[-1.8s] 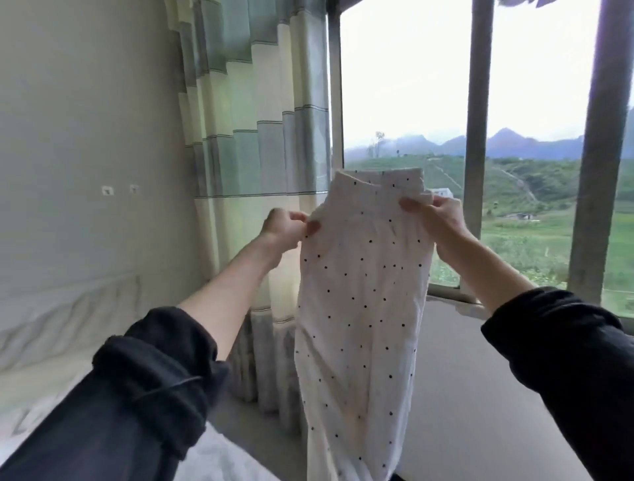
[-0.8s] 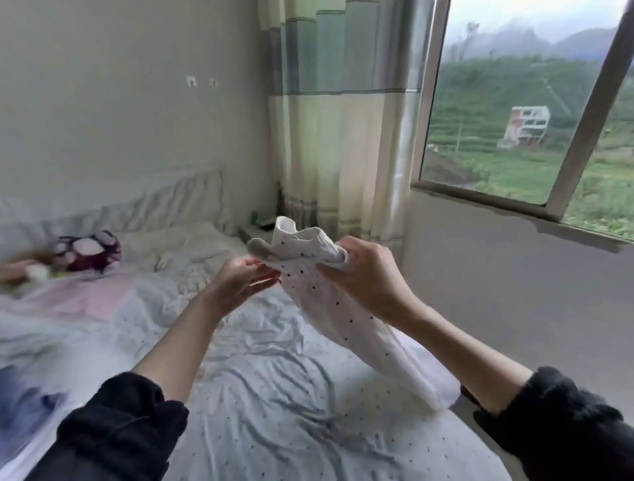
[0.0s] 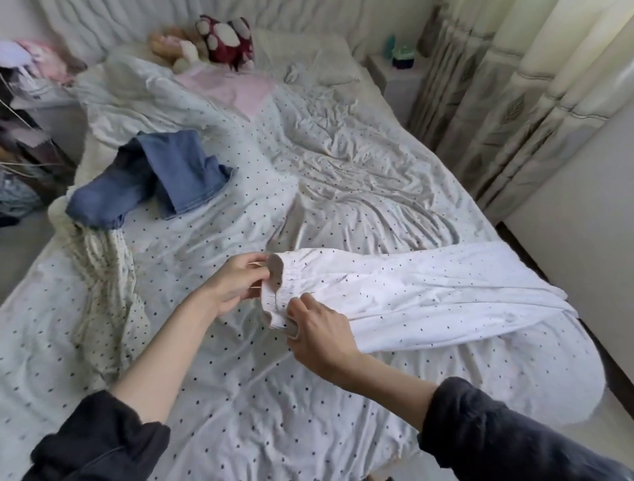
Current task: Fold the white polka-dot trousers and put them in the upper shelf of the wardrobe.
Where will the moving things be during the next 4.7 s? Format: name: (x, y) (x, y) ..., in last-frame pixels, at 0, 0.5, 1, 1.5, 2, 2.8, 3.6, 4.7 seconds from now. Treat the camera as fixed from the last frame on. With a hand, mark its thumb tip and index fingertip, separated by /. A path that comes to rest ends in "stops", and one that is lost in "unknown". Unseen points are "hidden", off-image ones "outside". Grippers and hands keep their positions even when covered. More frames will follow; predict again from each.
white polka-dot trousers: (416, 296) (394, 293) (401, 303) (439, 296) (444, 289) (424, 304) (407, 286) (416, 268)
left hand: (266, 278)/(277, 264) (230, 293)/(225, 280) (413, 293)/(409, 272) (446, 268)/(440, 273) (442, 238)/(437, 242) (422, 271)/(412, 261) (250, 304)/(243, 291) (303, 266)/(304, 264)
right hand: (289, 325)/(292, 307) (315, 301)/(315, 289) (463, 279)/(457, 258) (501, 278)/(497, 275) (515, 236)/(503, 240) (467, 262)/(464, 250) (308, 300)/(300, 288) (351, 257)/(346, 252)

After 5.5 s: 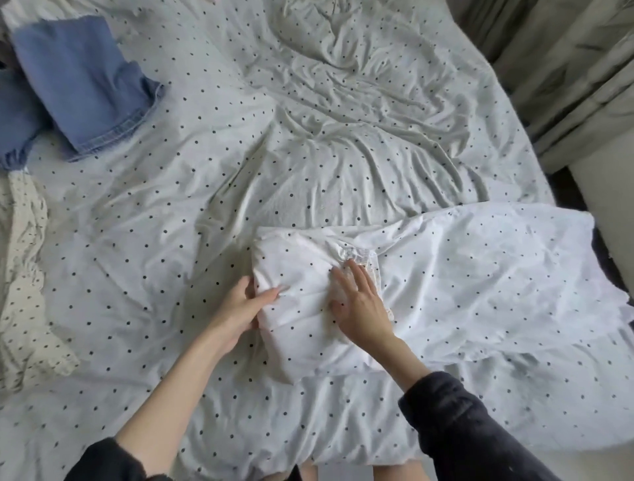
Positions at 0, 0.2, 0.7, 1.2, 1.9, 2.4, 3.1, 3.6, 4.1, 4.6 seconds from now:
white polka-dot trousers: (426, 288) (464, 283) (518, 281) (512, 277) (553, 272) (580, 275) (550, 261) (616, 253) (568, 275) (569, 279)
left hand: (280, 286)/(273, 277) (327, 274)/(317, 256) (488, 268)/(477, 256) (424, 285)/(398, 270) (488, 268)/(475, 250) (547, 250)/(537, 237) (532, 250)/(514, 230) outside/(623, 265) (550, 250)/(531, 243) (551, 257)/(539, 249)
right hand: (336, 298)/(332, 267) (365, 272)/(354, 262) (521, 263)/(501, 260) (475, 293)/(470, 262) (505, 273)/(490, 255) (615, 259)/(609, 252) (553, 275)/(543, 248) outside/(617, 253) (586, 291)/(596, 278) (607, 287)/(607, 278)

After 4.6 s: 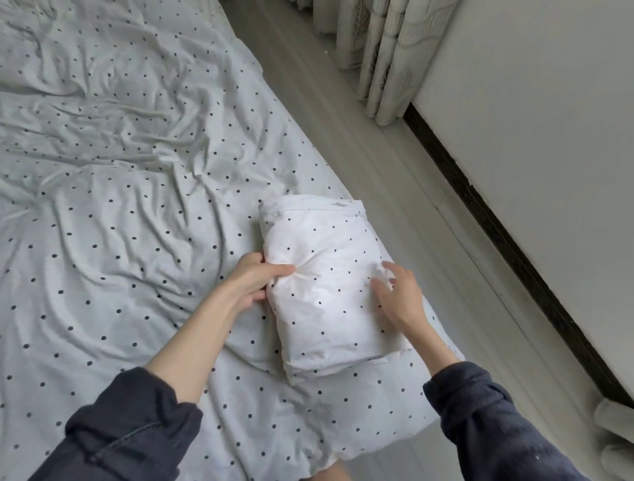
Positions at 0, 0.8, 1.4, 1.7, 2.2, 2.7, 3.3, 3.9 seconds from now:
white polka-dot trousers: (329, 284) (302, 318) outside hidden hidden hidden hidden hidden
left hand: (295, 270)/(287, 263) (233, 316)/(238, 289) unknown
right hand: (369, 277)/(379, 261) (376, 316)/(380, 306) unknown

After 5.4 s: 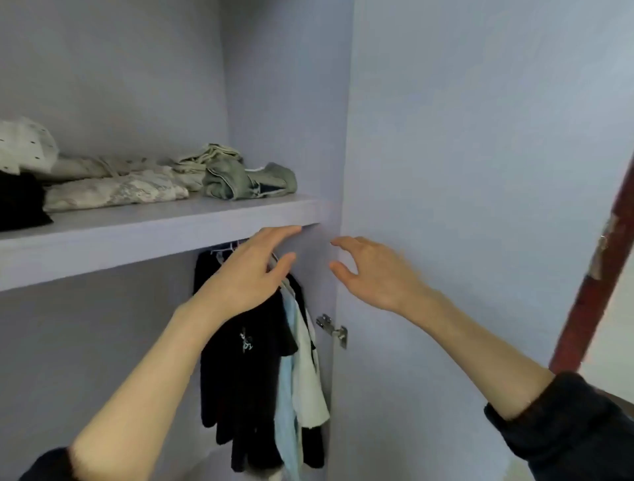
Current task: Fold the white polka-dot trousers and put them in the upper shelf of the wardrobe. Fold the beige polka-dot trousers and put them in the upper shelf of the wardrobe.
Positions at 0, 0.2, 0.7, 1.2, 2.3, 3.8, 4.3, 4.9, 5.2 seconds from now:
left hand: (296, 252)/(305, 222) (465, 368)/(474, 343) outside outside unknown
right hand: (329, 260)/(329, 236) (507, 415)/(487, 372) outside unknown

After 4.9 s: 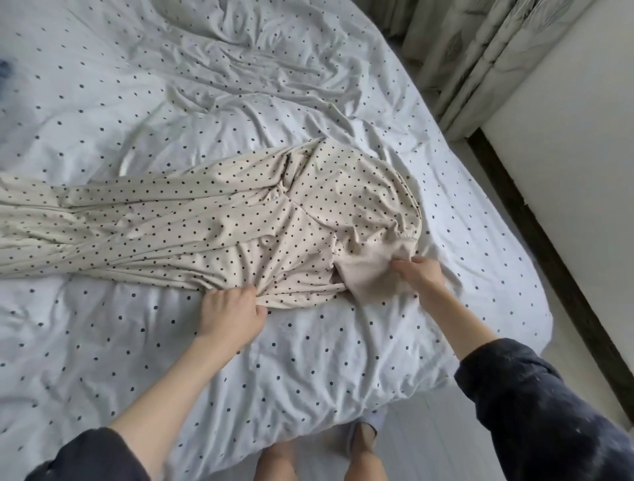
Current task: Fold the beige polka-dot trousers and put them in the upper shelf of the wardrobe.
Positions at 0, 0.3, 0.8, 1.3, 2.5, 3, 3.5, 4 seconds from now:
beige polka-dot trousers: (218, 226) (271, 227) (298, 229) (307, 223) (373, 214) (383, 213) (316, 231) (258, 249)
left hand: (253, 298)/(247, 295) (274, 337)/(285, 305) (378, 314)/(390, 289) (397, 309)/(398, 301) (533, 261)/(530, 269) (467, 283)/(483, 266) (278, 306)/(294, 279) (218, 341)/(231, 332)
right hand: (394, 261)/(398, 271) (485, 220)/(485, 219) (456, 244)/(449, 240) (451, 234)/(453, 233) (535, 155)/(518, 151) (486, 212)/(476, 200) (357, 321)/(360, 295) (341, 334)/(326, 319)

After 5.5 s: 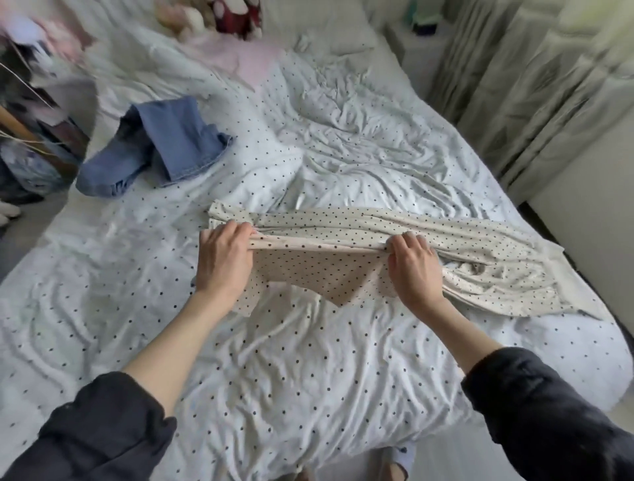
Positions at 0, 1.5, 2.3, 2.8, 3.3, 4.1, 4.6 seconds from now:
beige polka-dot trousers: (391, 253) (369, 294) (341, 237) (340, 233) (385, 220) (445, 180) (383, 225)
left hand: (235, 250)/(247, 229) (218, 278)/(211, 275) (196, 238)/(197, 241) (198, 240)/(202, 239) (270, 208)/(278, 199) (270, 122)/(285, 99) (200, 267)/(210, 261)
right hand: (398, 249)/(393, 248) (294, 279)/(298, 283) (299, 189)/(298, 193) (298, 166)/(296, 169) (301, 187)/(300, 191) (352, 106)/(349, 109) (298, 217)/(300, 226)

